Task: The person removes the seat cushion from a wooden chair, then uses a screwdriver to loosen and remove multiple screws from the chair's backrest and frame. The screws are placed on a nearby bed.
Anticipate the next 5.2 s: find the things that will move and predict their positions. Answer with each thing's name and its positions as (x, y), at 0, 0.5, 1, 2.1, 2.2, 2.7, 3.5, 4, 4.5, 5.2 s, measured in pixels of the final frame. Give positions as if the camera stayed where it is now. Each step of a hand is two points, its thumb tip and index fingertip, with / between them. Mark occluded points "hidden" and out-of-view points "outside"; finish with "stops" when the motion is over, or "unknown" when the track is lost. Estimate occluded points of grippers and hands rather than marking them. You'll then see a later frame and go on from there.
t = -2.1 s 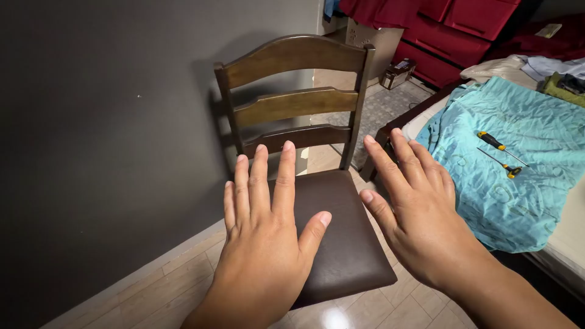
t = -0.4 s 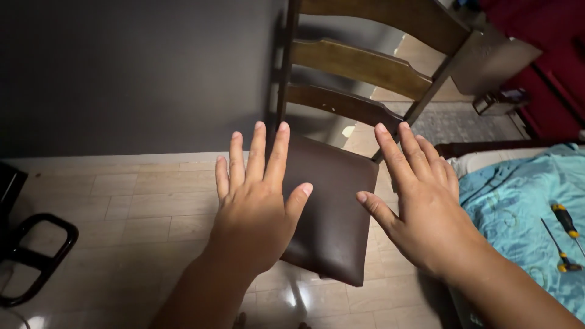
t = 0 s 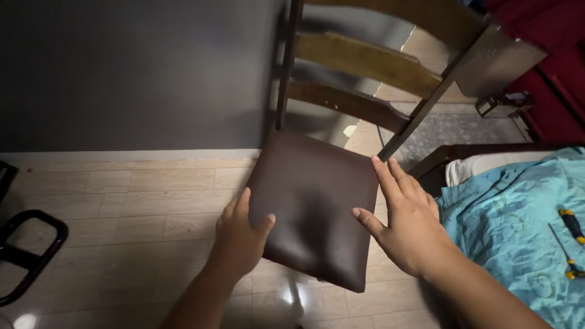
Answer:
brown leather seat cushion: (313, 206) (313, 206) (304, 219) (282, 232) (273, 230) (222, 177) (196, 170) (202, 168) (205, 170) (201, 175)
left hand: (274, 213)/(246, 185) (282, 240)/(254, 217) (270, 234)/(228, 219) (207, 236)/(188, 234) (226, 242)/(204, 232) (254, 220)/(214, 203) (173, 177)/(176, 152) (166, 168)/(175, 149) (164, 155)/(178, 141) (162, 147)/(179, 129)
right hand: (356, 213)/(375, 154) (335, 245)/(349, 214) (362, 257)/(391, 267) (355, 278)/(362, 273) (327, 275)/(344, 259) (204, 260)/(233, 252) (191, 202)/(221, 190) (196, 197)/(205, 185) (189, 190)/(200, 178) (190, 184)/(204, 171)

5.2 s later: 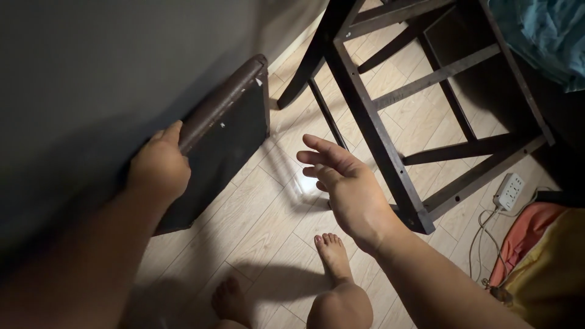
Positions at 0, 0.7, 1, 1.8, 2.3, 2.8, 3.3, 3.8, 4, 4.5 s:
brown leather seat cushion: (219, 146) (284, 35) stops
left hand: (183, 156)/(174, 118) (297, 195)/(289, 163) (436, 122)/(417, 90) (557, 18)/(525, 4) outside outside outside outside outside outside
right hand: (317, 167)/(304, 139) (404, 139)/(382, 131) (504, 95)/(483, 112) outside outside outside outside outside outside outside

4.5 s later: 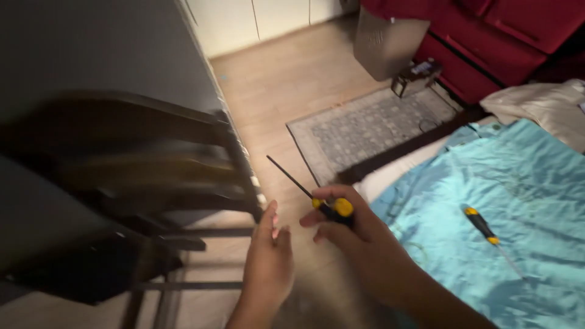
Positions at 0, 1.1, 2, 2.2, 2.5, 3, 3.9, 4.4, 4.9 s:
wooden ladder-back chair: (165, 201) (158, 209) (187, 201) (187, 205) (173, 219) (160, 253) (197, 255) stops
black and yellow T-handle screwdriver: (317, 203) (291, 218) (310, 207) (302, 229) (285, 278) outside outside (333, 319) (338, 322)
left hand: (285, 230)/(273, 205) (270, 187)/(247, 162) (290, 195)/(284, 194) (287, 212)/(281, 208) (279, 240)/(277, 230) (263, 245)/(253, 228) (276, 257)/(286, 248) (294, 256)/(289, 235) (284, 252)/(274, 243)
right hand: (330, 228)/(321, 204) (310, 235)/(299, 205) (335, 227)/(321, 199) (329, 254)/(313, 219) (316, 270)/(301, 255) outside (339, 321)/(330, 300) (340, 316)/(327, 294) (347, 300)/(338, 296)

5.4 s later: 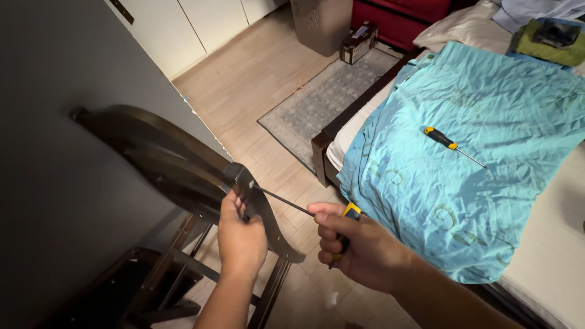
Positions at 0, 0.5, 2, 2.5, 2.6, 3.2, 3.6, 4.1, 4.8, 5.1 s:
black and yellow T-handle screwdriver: (318, 217) (324, 215) (322, 208) (324, 210) (323, 210) (322, 212) (321, 212) (321, 215) (326, 212) (327, 209)
left hand: (259, 210)/(241, 185) (259, 213)/(246, 187) (289, 193)/(297, 190) (287, 192)/(297, 192) (287, 192)/(297, 191) (284, 191)/(295, 192) (282, 190)/(292, 191) (280, 189)/(289, 190) stops
right hand: (322, 213)/(313, 209) (345, 240)/(323, 231) (355, 210)/(344, 220) (379, 210)/(370, 209) (369, 206)/(345, 230) (348, 221)/(342, 230) (370, 230)/(364, 198) (353, 232)/(342, 209) (375, 209)/(362, 214) (354, 223)/(351, 199)

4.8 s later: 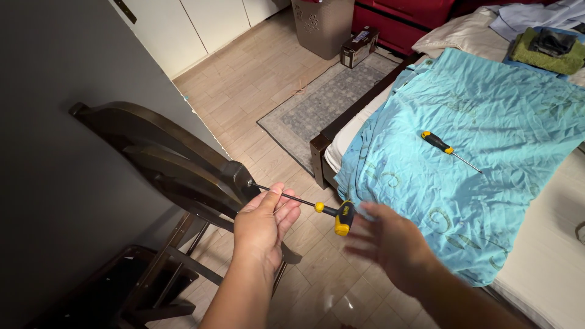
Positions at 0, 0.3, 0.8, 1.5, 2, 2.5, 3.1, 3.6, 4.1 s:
left hand: (275, 187)/(283, 187) (273, 188)/(280, 185) (271, 188)/(277, 183) (268, 188)/(275, 184) (270, 187)/(277, 185) (270, 189)/(276, 186) (267, 189)/(273, 184) stops
right hand: (366, 205)/(355, 211) (345, 218)/(344, 195) (342, 214)/(335, 224) (334, 224)/(340, 212) (352, 209)/(336, 229) (358, 221)/(349, 232) (362, 216)/(349, 209) (335, 215)/(341, 200) (337, 231)/(325, 204)

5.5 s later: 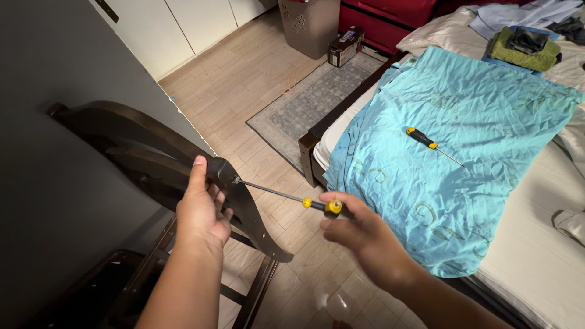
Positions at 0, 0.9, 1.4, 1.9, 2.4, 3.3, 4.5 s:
black and yellow T-handle screwdriver: (307, 202) (303, 207) (304, 205) (303, 208) (349, 230) (314, 213) (299, 208)
left hand: (197, 158)/(217, 169) (196, 161)/(213, 169) (177, 178)/(206, 178) (193, 171)/(210, 176) (239, 184)/(244, 184) (257, 191)/(259, 181) (246, 189)/(250, 181)
right hand: (322, 223)/(316, 200) (323, 226)/(317, 214) (336, 208)/(316, 204) (316, 221)/(346, 170) (326, 196)/(345, 173) (332, 212)/(335, 192) (314, 223)/(315, 187)

